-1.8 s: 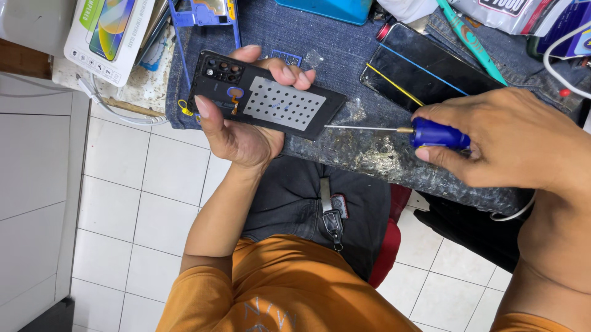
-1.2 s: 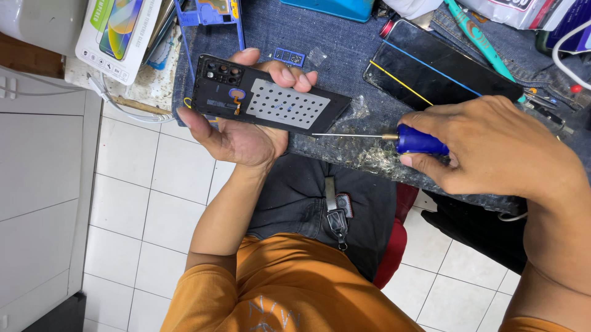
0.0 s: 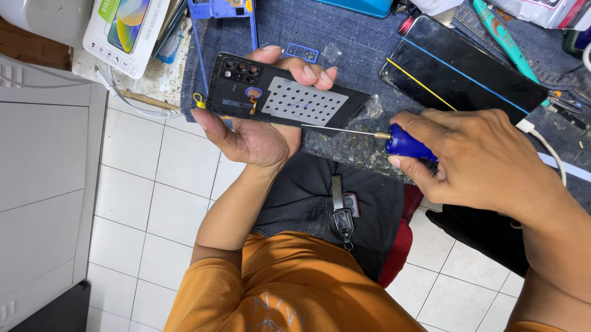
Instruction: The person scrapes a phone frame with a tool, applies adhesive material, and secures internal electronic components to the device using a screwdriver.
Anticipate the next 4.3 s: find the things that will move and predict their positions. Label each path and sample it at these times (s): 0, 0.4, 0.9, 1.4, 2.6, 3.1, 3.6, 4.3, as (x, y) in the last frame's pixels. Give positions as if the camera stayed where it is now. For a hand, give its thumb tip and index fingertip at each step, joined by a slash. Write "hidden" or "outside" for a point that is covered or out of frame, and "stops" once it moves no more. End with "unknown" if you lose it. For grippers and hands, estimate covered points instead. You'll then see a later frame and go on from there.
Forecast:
blue electric glue remover tool: (410, 144) (430, 140) (477, 129) (470, 132) (466, 135) stops
left hand: (184, 120)/(274, 61) (193, 116)/(271, 55) (202, 115)/(272, 54) (215, 100)/(281, 52) (223, 91)/(284, 49) stops
right hand: (393, 164)/(395, 124) (418, 162)/(420, 121) (456, 150)/(462, 113) (453, 148)/(459, 112) (454, 152)/(459, 116) (453, 154)/(457, 113) stops

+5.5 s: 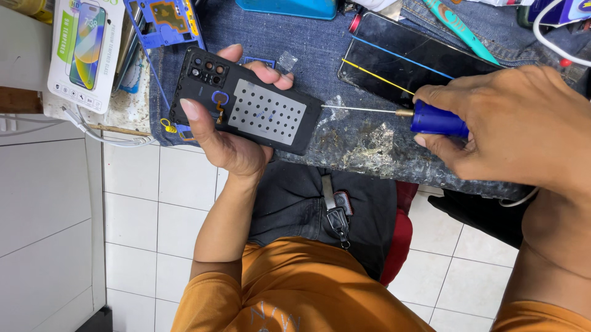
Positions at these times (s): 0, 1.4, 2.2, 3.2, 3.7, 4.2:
black phone back cover with dotted grey patch: (247, 101) (326, 110) stops
blue electric glue remover tool: (438, 120) (400, 197) (393, 203) (377, 196) (373, 194) (371, 193)
left hand: (181, 104)/(241, 59) (346, 88)/(384, 99) (346, 89)/(388, 96) (346, 89)/(394, 96) (345, 90)/(394, 93) (347, 87)/(394, 90)
right hand: (428, 141)/(426, 97) (389, 210)/(409, 178) (381, 212)/(399, 182) (365, 203)/(385, 178) (362, 201)/(384, 176) (361, 200)/(382, 175)

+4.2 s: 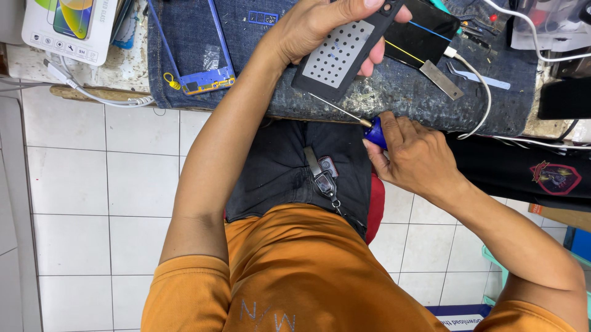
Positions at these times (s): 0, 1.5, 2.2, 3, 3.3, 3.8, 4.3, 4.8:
black phone back cover with dotted grey patch: (345, 41) (342, 35) (357, 22) (350, 28) (343, 28) (339, 24) (339, 11) (310, 47)
blue electric glue remover tool: (377, 133) (388, 166) (394, 168) (368, 154) (345, 139) (341, 139) (458, 103) (501, 47)
left hand: (374, 0)/(403, 15) outside/(395, 13) outside/(382, 13) outside/(371, 19) outside/(367, 20) outside/(368, 8) outside (269, 39)/outside
right hand: (368, 142)/(385, 114) (378, 158)/(368, 148) (394, 153)/(366, 149) (352, 154)/(356, 136) (330, 141)/(335, 125) (325, 140)/(330, 124) (427, 107)/(458, 82) (474, 61)/(508, 41)

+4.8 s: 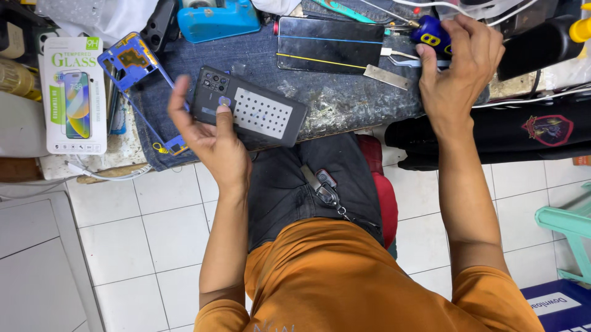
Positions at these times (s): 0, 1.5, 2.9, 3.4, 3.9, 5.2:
black phone back cover with dotted grey patch: (249, 107) (265, 97) stops
blue electric glue remover tool: (434, 35) (445, 42) stops
opened phone with rubber bands: (331, 45) (344, 119) (298, 173) (308, 174) (266, 152) (295, 165)
white charging cable: (404, 54) (462, 91) (452, 176) (438, 169) (395, 143) (425, 148)
left hand: (227, 105)/(193, 83) (302, 136)/(311, 119) (276, 195)/(314, 138) (282, 181)/(329, 136) (226, 177)/(282, 106) (303, 182)/(238, 133)
right hand: (420, 52)/(441, 26) (376, 113)/(379, 117) (298, 242)/(306, 152) (300, 234)/(318, 152) (310, 214)/(320, 199) (340, 177)/(344, 173)

